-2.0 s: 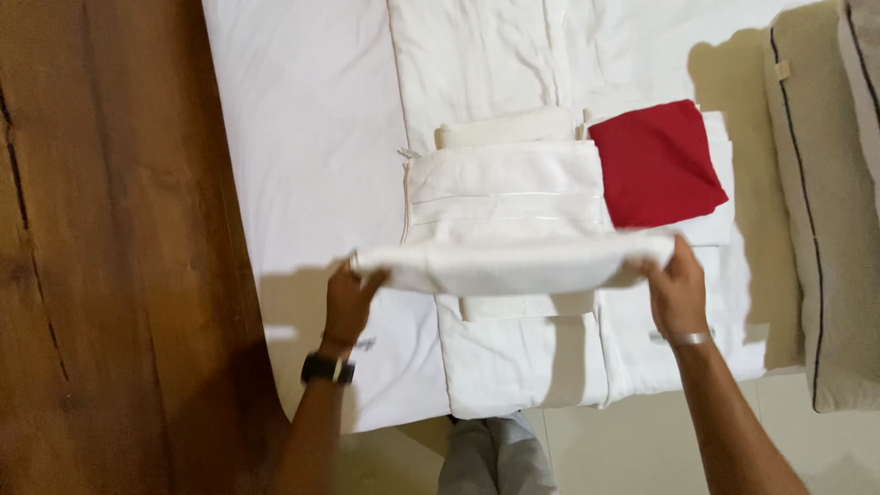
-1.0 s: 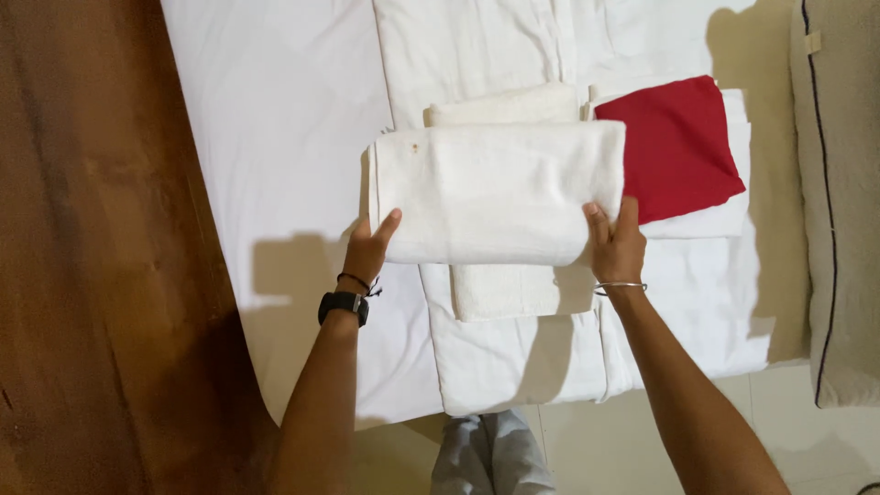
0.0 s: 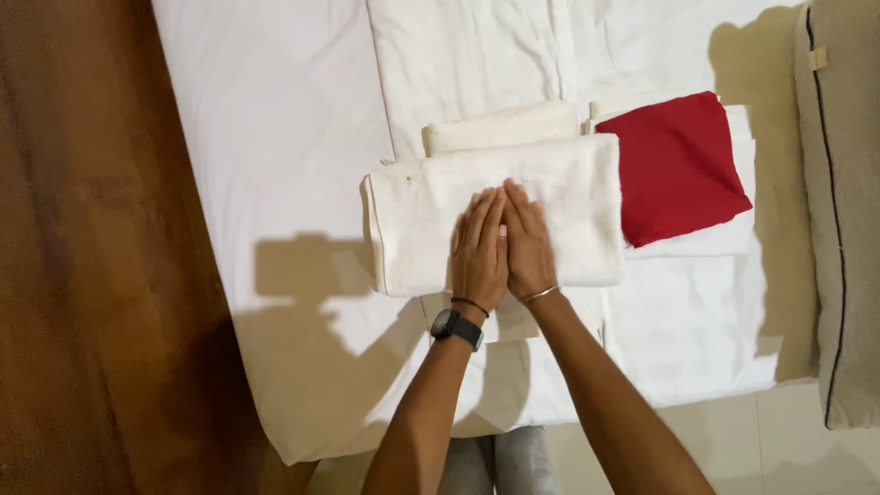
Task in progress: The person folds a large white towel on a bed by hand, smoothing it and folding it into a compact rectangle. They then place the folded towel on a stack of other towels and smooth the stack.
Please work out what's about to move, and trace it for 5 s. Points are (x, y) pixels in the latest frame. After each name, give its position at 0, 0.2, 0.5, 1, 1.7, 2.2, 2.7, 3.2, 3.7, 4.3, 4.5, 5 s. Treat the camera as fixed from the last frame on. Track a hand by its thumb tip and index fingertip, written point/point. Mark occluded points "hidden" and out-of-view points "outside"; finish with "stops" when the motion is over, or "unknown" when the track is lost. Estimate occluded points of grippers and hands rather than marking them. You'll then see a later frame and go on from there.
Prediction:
large white towel: (494, 216) (494, 216) (494, 216) (502, 212) (512, 197) (479, 280) (525, 327) (529, 216) (517, 238) (509, 243) stops
left hand: (503, 229)/(504, 194) (516, 229)/(504, 191) (510, 224)/(493, 181) (506, 218)/(485, 175) (513, 297)/(486, 279) (470, 306)/(434, 279) (439, 354)/(437, 303) (481, 274)/(447, 234) (490, 304)/(462, 284) (498, 281)/(475, 242) (510, 272)/(504, 234) (506, 219)/(493, 178)
right hand: (502, 217)/(495, 185) (511, 225)/(521, 181) (523, 210)/(555, 167) (570, 176)/(625, 130) (603, 236)/(643, 229) (592, 324)/(558, 294) (684, 302)/(644, 319) (586, 288)/(598, 240) (568, 295)/(587, 263) (553, 279)/(575, 232) (518, 273)/(530, 233) (521, 283)/(534, 246)

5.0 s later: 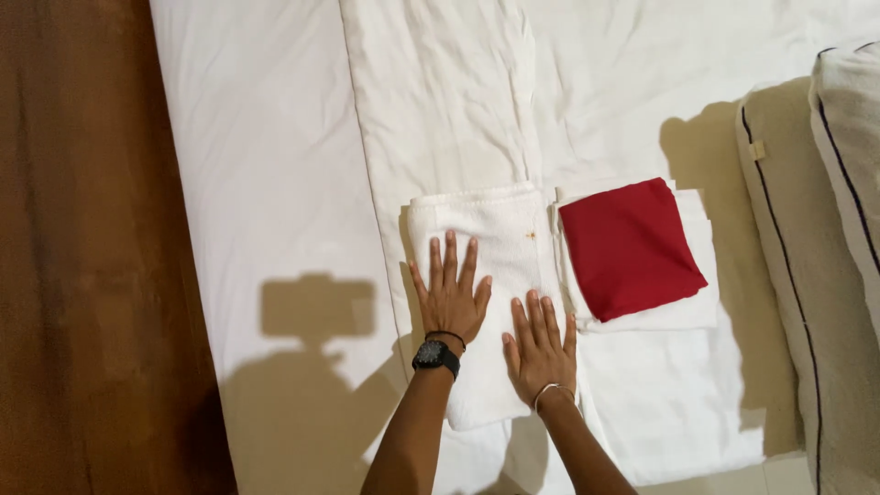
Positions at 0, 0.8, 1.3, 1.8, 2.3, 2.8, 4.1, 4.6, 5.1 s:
left hand: (488, 280)/(473, 242) (480, 264)/(479, 230) (482, 272)/(476, 238) (491, 349)/(483, 309) (489, 351)/(481, 313) (489, 346)/(471, 312) (513, 341)/(474, 317) (514, 344)/(477, 315) (509, 348)/(481, 313)
right hand: (506, 340)/(517, 303) (477, 269)/(483, 234) (488, 288)/(493, 254) (499, 354)/(515, 316) (500, 372)/(512, 331) (518, 382)/(509, 347) (421, 270)/(411, 226) (445, 267)/(431, 225) (486, 291)/(494, 253)

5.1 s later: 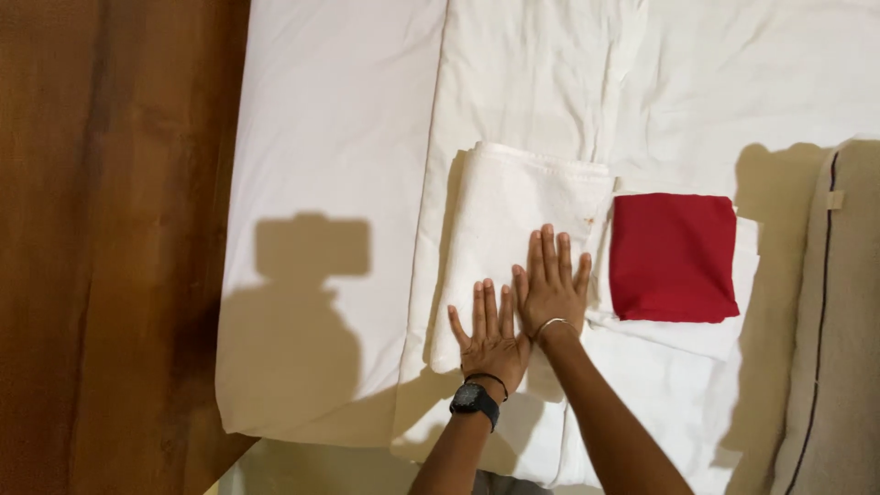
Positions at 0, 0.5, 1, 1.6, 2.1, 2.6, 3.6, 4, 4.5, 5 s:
left hand: (523, 330)/(504, 288) (517, 242)/(522, 208) (483, 252)/(455, 219) (520, 215)/(515, 174) (491, 249)/(472, 214) (507, 284)/(505, 248) (527, 304)/(495, 249) (526, 308)/(495, 253) (527, 303)/(494, 245) (498, 284)/(494, 245)
right hand: (516, 268)/(535, 234) (516, 268)/(533, 234) (514, 268)/(531, 236) (511, 271)/(528, 239) (513, 272)/(530, 240) (517, 289)/(530, 254) (516, 186)/(549, 154) (480, 261)/(471, 230) (480, 180)/(503, 144) (498, 279)/(517, 247)

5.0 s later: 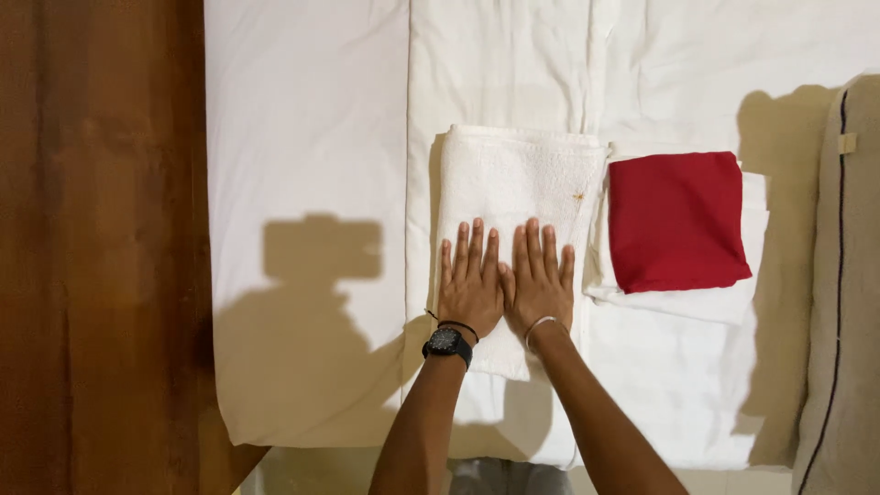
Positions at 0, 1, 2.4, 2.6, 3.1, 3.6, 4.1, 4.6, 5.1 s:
stack of folded red and white cloths: (678, 228) (678, 228) (678, 228) (678, 228) (678, 228) (671, 237) (671, 231) (679, 237) (717, 225)
left hand: (502, 270)/(494, 230) (507, 265)/(493, 227) (486, 201)/(461, 163) (490, 242)/(467, 205) (563, 315)/(547, 276) (616, 259)/(576, 237) (617, 275)/(582, 238) (634, 332)/(650, 273) (652, 261)/(666, 251)
right hand: (501, 265)/(519, 229) (510, 238)/(519, 200) (521, 234)/(549, 198) (523, 280)/(543, 243) (580, 357)/(574, 335) (721, 277)/(714, 276) (677, 273)/(700, 271) (672, 287)/(709, 272) (693, 293)/(789, 243)

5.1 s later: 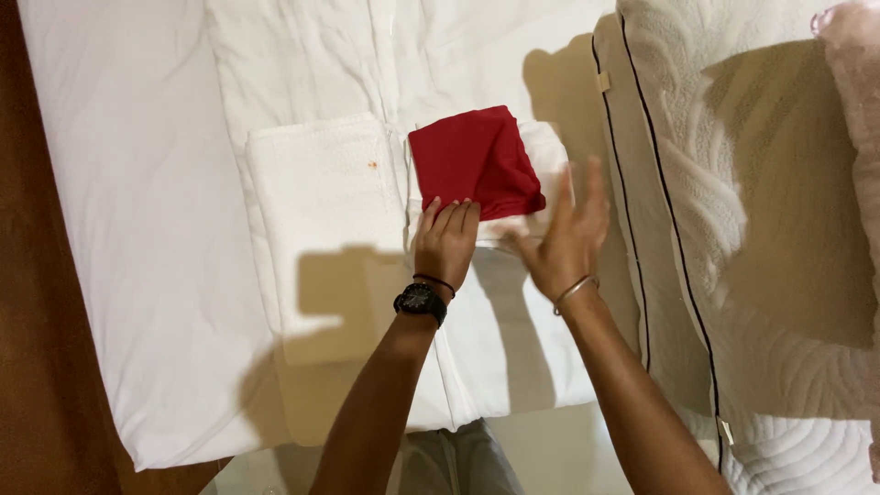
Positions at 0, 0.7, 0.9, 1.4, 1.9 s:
stack of folded red and white cloths: (481, 172) (487, 210) (425, 175) (308, 222) (332, 245)
left hand: (469, 215)/(478, 203) (462, 236)/(470, 212) (396, 204)/(407, 176) (323, 280)/(329, 259) (331, 312)/(344, 291)
right hand: (502, 235)/(560, 172) (528, 235)/(504, 211) (483, 207)/(453, 172) (361, 274)/(332, 256) (377, 308)/(358, 296)

